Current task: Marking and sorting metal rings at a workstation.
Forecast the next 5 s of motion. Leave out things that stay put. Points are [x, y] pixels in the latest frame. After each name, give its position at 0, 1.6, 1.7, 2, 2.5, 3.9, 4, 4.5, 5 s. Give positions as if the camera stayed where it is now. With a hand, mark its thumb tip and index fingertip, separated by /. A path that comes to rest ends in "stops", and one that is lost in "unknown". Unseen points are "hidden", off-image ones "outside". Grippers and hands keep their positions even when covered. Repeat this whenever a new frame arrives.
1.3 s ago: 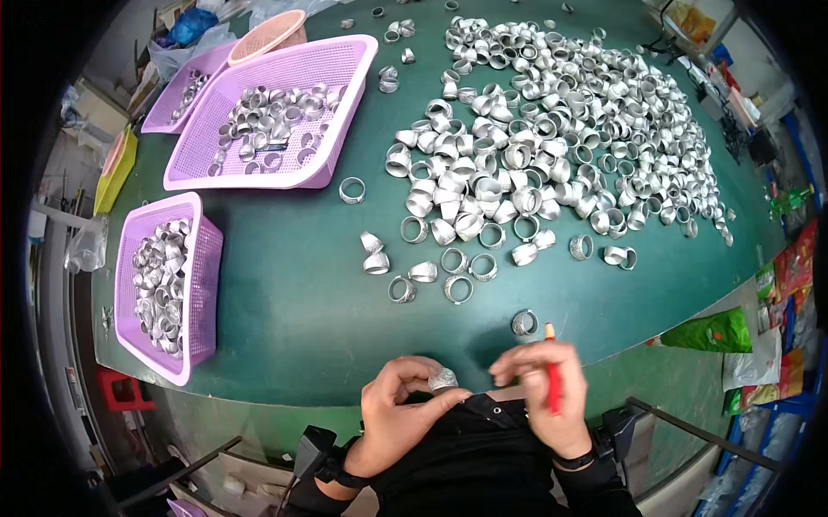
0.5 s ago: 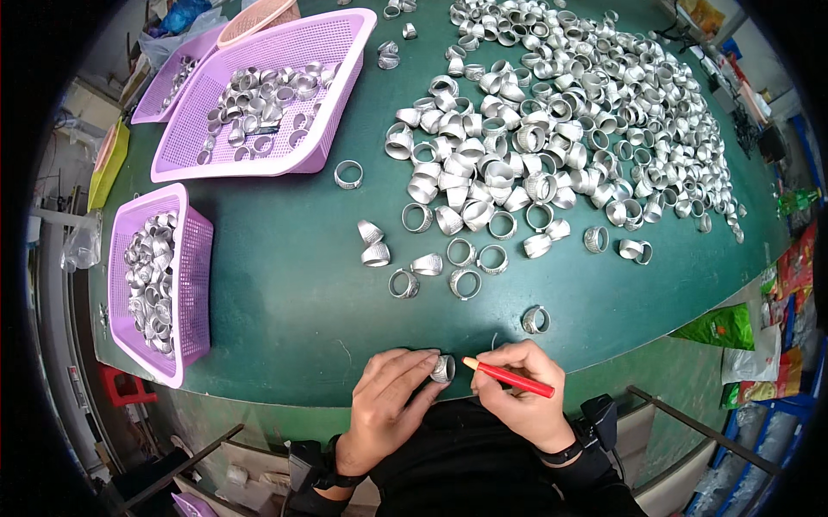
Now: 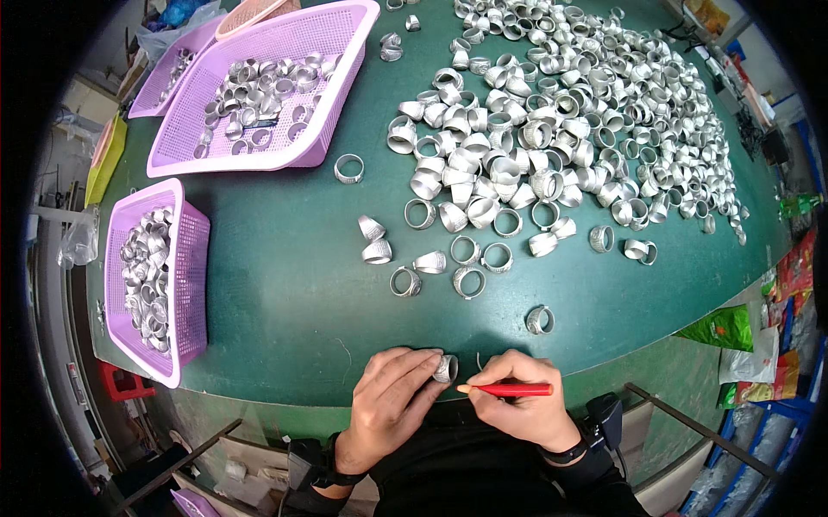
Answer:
red marking pencil: [507, 389] [561, 383] [560, 382] [565, 382] [552, 392] [521, 290] [524, 306] [512, 370] [551, 371]
silver metal ring: [540, 319] [500, 389] [502, 393] [511, 384] [502, 383] hidden hidden hidden hidden
silver metal ring: [405, 282] [460, 386] [460, 385] [463, 382] [459, 387] hidden hidden hidden hidden
silver metal ring: [468, 282] [468, 282] [468, 282] [468, 282] [468, 282] [484, 322] [480, 336] [487, 347] [500, 363]
silver metal ring: hidden hidden hidden hidden hidden hidden hidden [451, 326] [458, 363]
left hand: [440, 384]/[437, 359] [457, 406]/[459, 359] [455, 406]/[459, 359] [460, 407]/[468, 356] [464, 400]/[461, 355] [470, 270]/[462, 225] [467, 288]/[459, 243] [441, 350]/[444, 333] [456, 383]/[458, 358]
right hand: [468, 390]/[474, 378] [492, 413]/[527, 371] [494, 413]/[528, 371] [505, 407]/[537, 364] [488, 400]/[510, 374] [494, 302]/[497, 262] [493, 318]/[498, 282] [495, 373]/[486, 356] [499, 380]/[516, 361]

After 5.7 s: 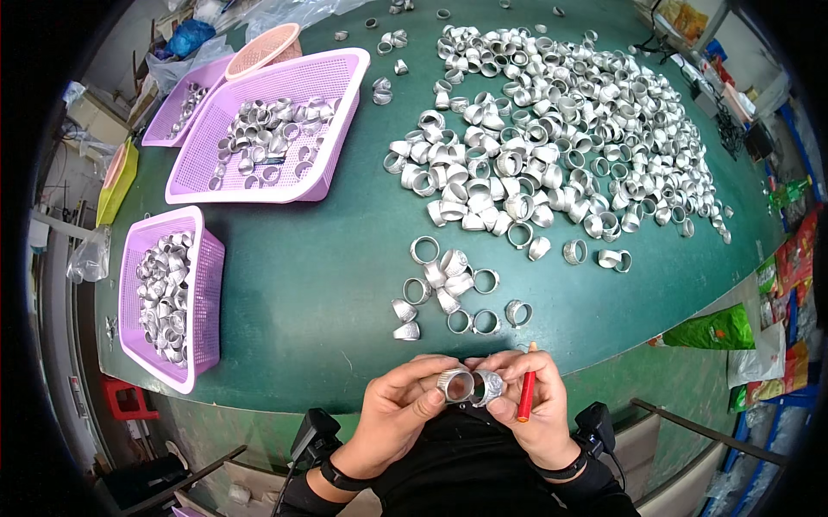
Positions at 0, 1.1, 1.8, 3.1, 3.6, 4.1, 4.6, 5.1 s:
red marking pencil: [528, 385] [531, 397] [518, 339] [526, 382] [525, 382] [521, 392] [479, 395] [558, 365]
silver metal ring: [455, 385] [437, 405] hidden hidden hidden hidden hidden hidden
silver metal ring: [406, 331] [406, 331] [406, 331] [447, 389] [446, 388] [434, 377] [435, 375] [177, 335]
silver metal ring: [484, 322] [484, 322] [489, 319] [481, 387] [474, 385] [480, 346] stops
left hand: [439, 399]/[449, 362] [454, 412]/[439, 388] [259, 179]/[241, 159] [441, 412]/[441, 371] [453, 403]/[442, 369] [439, 389]/[427, 367] [439, 390]/[427, 365] [195, 343]/[173, 335]
right hand: [485, 411]/[507, 376] [474, 418]/[497, 394] [507, 349]/[502, 338] [472, 411]/[509, 381] [471, 409]/[498, 374] [509, 402]/[487, 377] [456, 390]/[465, 381] [532, 356]/[527, 343]

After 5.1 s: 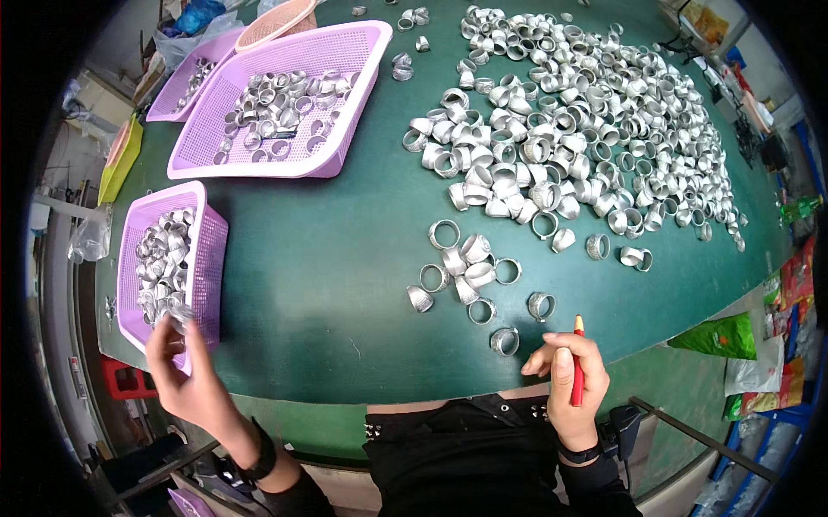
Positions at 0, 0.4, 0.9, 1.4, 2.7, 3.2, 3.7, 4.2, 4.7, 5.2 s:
red marking pencil: [578, 363] [548, 335] [494, 386] [490, 378] [539, 377] [543, 379] [595, 341] [544, 355] [577, 322] [593, 323]
silver metal ring: [420, 299] [420, 299] [412, 311] [405, 337] [456, 385] [453, 395] [421, 405] hidden hidden hidden
silver metal ring: [481, 311] [481, 311] [456, 375] [457, 372] [478, 377] [488, 385] [436, 411] hidden hidden hidden
silver metal ring: [433, 278] [433, 278] [433, 278] [433, 278] [433, 278] [433, 278] [433, 278] [433, 278] [435, 309] [391, 326]
left hand: [198, 325]/[174, 316] [196, 299]/[177, 277] [411, 333]/[407, 321] [408, 355]/[407, 327] [460, 401]/[453, 360] [467, 410]/[451, 375] [451, 417]/[448, 396] [391, 272]/[389, 237] [436, 329]/[426, 295] [387, 332]/[374, 299]
right hand: [554, 352]/[549, 338] [505, 327]/[524, 316] [483, 388]/[471, 381] [457, 393]/[476, 375] [478, 403]/[509, 374] [474, 410]/[508, 379] [546, 342]/[570, 330] [503, 364]/[519, 350] [536, 330]/[551, 310] [545, 330]/[567, 315]

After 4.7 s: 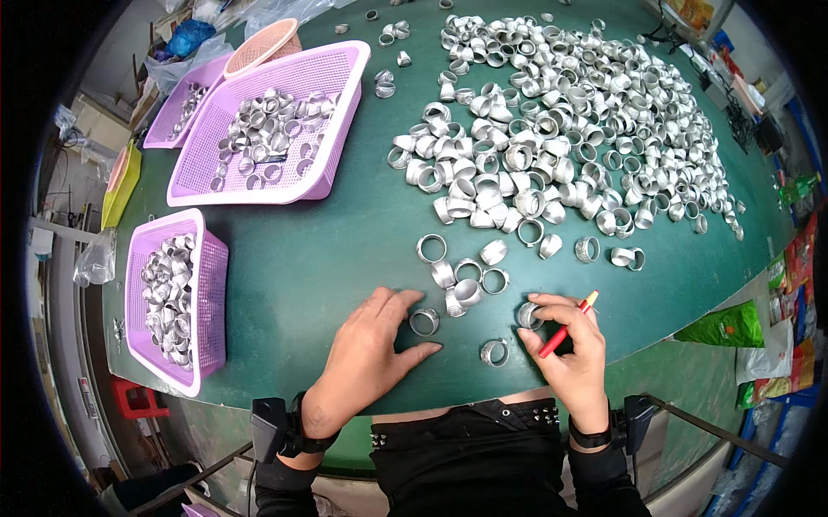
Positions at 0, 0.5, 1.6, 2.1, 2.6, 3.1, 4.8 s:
red marking pencil: [567, 326] [583, 325] [570, 328] [562, 325] [547, 381] [533, 385] [536, 384]
silver metal ring: [529, 315] [543, 316] [532, 317] [527, 321] [492, 377] [478, 384] [483, 387]
silver metal ring: [424, 322] [381, 340] hidden hidden hidden hidden hidden
silver metal ring: hidden hidden hidden [458, 319] [466, 372] [444, 380] [451, 390]
left hand: [427, 341]/[414, 309] [377, 347]/[361, 316] [466, 279]/[464, 250] [459, 337]/[458, 305] [445, 385]/[448, 365] [445, 407]/[437, 349] [459, 402]/[447, 366]
right hand: [526, 336]/[539, 316] [536, 336]/[557, 320] [525, 337]/[547, 319] [527, 340]/[539, 315] [487, 401]/[511, 374] [478, 407]/[500, 375] [484, 404]/[499, 367]

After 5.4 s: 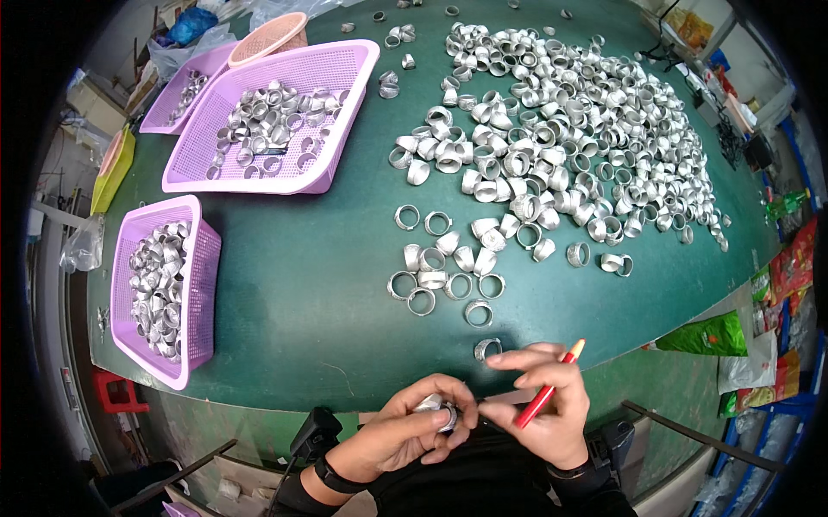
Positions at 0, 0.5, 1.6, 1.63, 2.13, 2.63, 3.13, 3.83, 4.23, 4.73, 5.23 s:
red marking pencil: [549, 385] [516, 315] [543, 377] [540, 379] [542, 379] [567, 385] [589, 360] [594, 331] [591, 225] [544, 299] [552, 339]
silver metal ring: [479, 314] [478, 317] [477, 385] [471, 386] [478, 390] [435, 417] hidden hidden hidden hidden hidden
silver metal ring: [420, 301] [416, 321] [446, 383] [445, 380] [440, 394] [411, 410] hidden hidden hidden hidden hidden
silver metal ring: hidden hidden hidden hidden hidden hidden hidden [455, 286] [467, 301] [443, 327] [456, 353]
silver metal ring: hidden hidden hidden hidden hidden hidden hidden hidden hidden [500, 325] [501, 342]
left hand: [439, 407]/[460, 390] [433, 317]/[411, 291] [438, 395]/[440, 355] [441, 398]/[436, 354] [447, 404]/[437, 374] [439, 421]/[452, 399] [357, 191]/[336, 146] [315, 156]/[315, 93] [470, 322]/[477, 270] [438, 349]/[425, 311] [447, 369]/[437, 340]
right hand: [477, 406]/[515, 378] [472, 331]/[504, 314] [475, 412]/[505, 375] [472, 412]/[499, 376] [478, 408]/[495, 369] [491, 415]/[525, 375] [551, 363]/[564, 351] [574, 321]/[572, 313] [560, 230]/[566, 211] [499, 311]/[515, 292] [501, 360]/[519, 335]

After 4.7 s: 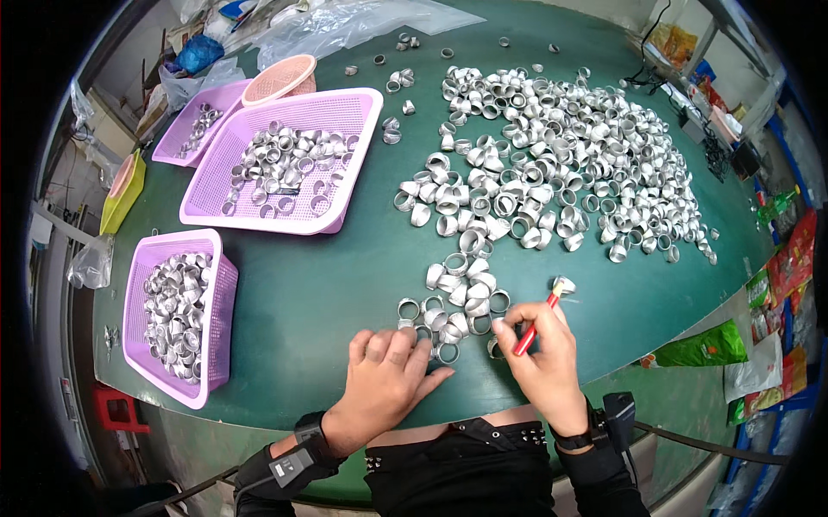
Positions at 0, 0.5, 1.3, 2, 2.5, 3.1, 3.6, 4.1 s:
red marking pencil: [537, 323] [546, 360] [545, 383] [546, 392] [545, 345] [549, 353] [539, 362] [531, 388]
silver metal ring: [446, 352] [459, 375] [473, 402] [468, 407] [428, 433] hidden hidden hidden
silver metal ring: [498, 348] [500, 364] [502, 401] [499, 402] [437, 453] hidden hidden hidden
silver metal ring: hidden [506, 322] [506, 322] [506, 322] [506, 321] [501, 352] [505, 362] [481, 405]
silver metal ring: hidden hidden [427, 357] [427, 357] [427, 357] [427, 357] [415, 377] [455, 409]
left hand: [443, 372]/[431, 338] [451, 389]/[441, 363] [468, 423]/[469, 380] [468, 423]/[469, 383] [441, 436]/[449, 414] [346, 288]/[337, 259] [424, 396]/[420, 380] [450, 426]/[442, 383]
right hand: [497, 335]/[510, 318] [501, 381]/[516, 357] [506, 415]/[523, 384] [488, 420]/[514, 385] [505, 352]/[519, 336] [511, 369]/[521, 351] [508, 377]/[514, 360] [476, 426]/[500, 398]

